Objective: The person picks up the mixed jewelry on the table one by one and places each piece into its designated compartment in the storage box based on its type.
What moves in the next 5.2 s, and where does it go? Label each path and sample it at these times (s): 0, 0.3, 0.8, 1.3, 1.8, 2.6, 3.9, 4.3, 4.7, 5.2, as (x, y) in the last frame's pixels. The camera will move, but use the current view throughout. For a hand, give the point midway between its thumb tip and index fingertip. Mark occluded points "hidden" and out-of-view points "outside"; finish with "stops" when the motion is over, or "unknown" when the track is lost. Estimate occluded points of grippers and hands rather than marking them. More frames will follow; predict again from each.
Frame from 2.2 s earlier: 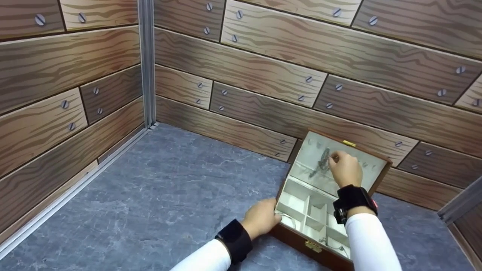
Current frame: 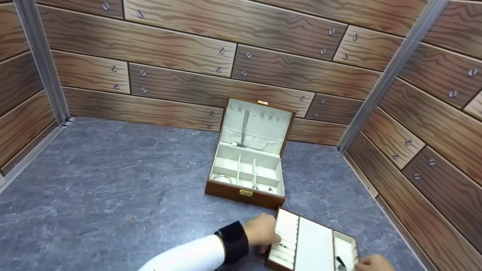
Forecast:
cream-lined jewelry tray: (314, 246) (310, 224) (256, 173) (252, 167) (250, 166) (250, 168) stops
left hand: (278, 240) (271, 215) (224, 169) (224, 163) (223, 163) (224, 164) (224, 164) (222, 163) (223, 168) (227, 131)

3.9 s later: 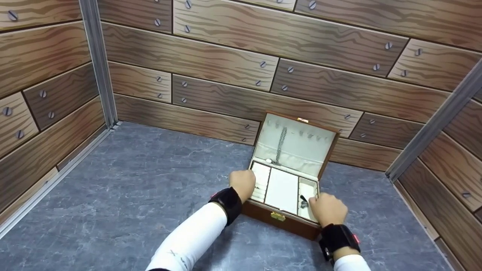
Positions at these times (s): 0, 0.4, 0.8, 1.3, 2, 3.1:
brown jewelry box's hinged lid: (294, 145) (294, 145) (294, 145) (294, 145) (297, 144) (295, 171)
left hand: (256, 182) (254, 181) (254, 186) (263, 148) (281, 123) (272, 163)
right hand: (321, 205) (322, 205) (322, 208) (332, 161) (333, 146) (327, 181)

